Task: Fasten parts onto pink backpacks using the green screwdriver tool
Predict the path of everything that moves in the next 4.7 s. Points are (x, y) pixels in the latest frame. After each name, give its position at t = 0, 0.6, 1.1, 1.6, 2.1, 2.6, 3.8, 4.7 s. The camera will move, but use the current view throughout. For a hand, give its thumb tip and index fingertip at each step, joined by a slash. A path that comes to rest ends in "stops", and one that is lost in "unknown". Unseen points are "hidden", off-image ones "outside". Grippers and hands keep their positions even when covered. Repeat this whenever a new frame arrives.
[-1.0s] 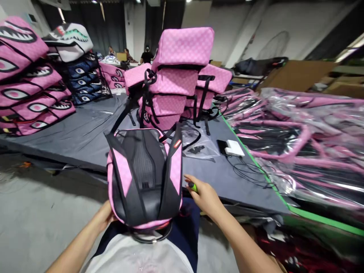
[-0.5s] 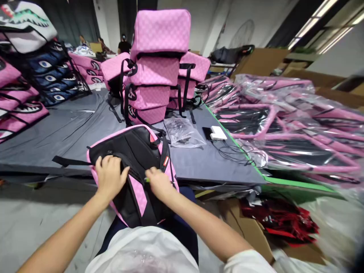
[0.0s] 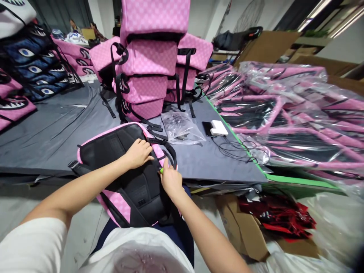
pink and black backpack: (126, 174) (132, 170) (123, 165) (120, 163) (119, 164) (118, 163) (120, 163) (142, 168)
green screwdriver tool: (162, 171) (175, 164) (167, 158) (160, 155) (161, 153) (158, 152) (160, 151) (180, 193)
left hand: (156, 158)/(151, 153) (139, 156)/(135, 149) (146, 161)/(145, 156) (146, 160)/(145, 159) (145, 159)/(144, 159) (146, 157)/(144, 158) (145, 157)/(143, 158) (145, 165)/(137, 160)
right hand: (160, 171)/(166, 159) (167, 162)/(168, 159) (156, 154)/(158, 153) (150, 152)/(153, 156) (150, 151)/(152, 156) (149, 150)/(152, 155) (149, 151)/(152, 155) (167, 178)/(166, 168)

